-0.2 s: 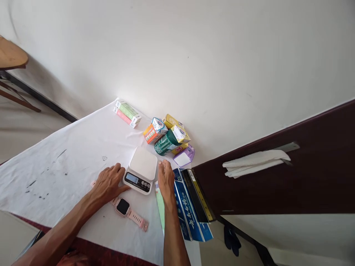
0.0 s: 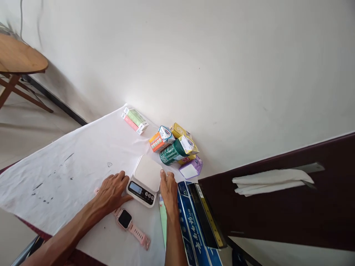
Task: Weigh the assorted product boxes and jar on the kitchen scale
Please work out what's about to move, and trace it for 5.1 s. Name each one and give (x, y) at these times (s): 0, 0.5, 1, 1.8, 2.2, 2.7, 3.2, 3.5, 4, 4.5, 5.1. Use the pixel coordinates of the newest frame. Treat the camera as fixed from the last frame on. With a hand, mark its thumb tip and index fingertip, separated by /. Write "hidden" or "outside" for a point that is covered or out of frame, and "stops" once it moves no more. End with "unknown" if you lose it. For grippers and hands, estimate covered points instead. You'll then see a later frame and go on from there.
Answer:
light green and white box: (136, 117) (136, 117) (133, 116) (142, 172) (140, 170) (181, 218) (177, 222) stops
pink and white box: (131, 123) (131, 123) (131, 123) (131, 123) (131, 123) (131, 123) (131, 123) (131, 123) (131, 121) (139, 157) (139, 169)
left hand: (131, 194)/(126, 189) (117, 196)/(115, 192) (120, 200)/(119, 190) (118, 196)/(114, 192) (118, 195)/(114, 191) (117, 194)/(113, 190) (117, 194)/(113, 190) (119, 196)/(115, 191) (120, 200)/(118, 191) (121, 196)/(115, 191) (118, 195)/(114, 191)
right hand: (163, 169)/(163, 170) (147, 154)/(155, 153) (134, 117)/(137, 120) (145, 179)/(152, 166) (141, 177)/(144, 164) (177, 220)/(187, 208) (171, 222)/(185, 212) (142, 159)/(147, 152) (130, 124)/(133, 123) (139, 159)/(145, 155) (141, 172)/(149, 161)

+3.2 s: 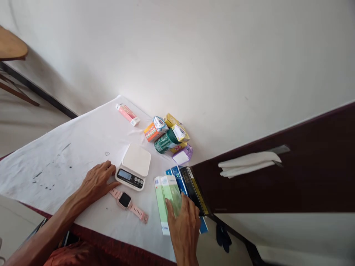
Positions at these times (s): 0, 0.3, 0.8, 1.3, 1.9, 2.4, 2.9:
pink and white box: (128, 115) (128, 115) (126, 112) (137, 145) (138, 156) (170, 171) (182, 196)
right hand: (168, 199)/(180, 191) (141, 146)/(145, 140) (126, 115)/(129, 114) (137, 147)/(142, 143) (140, 158)/(146, 148) (168, 176)/(176, 170) (182, 201)/(190, 195)

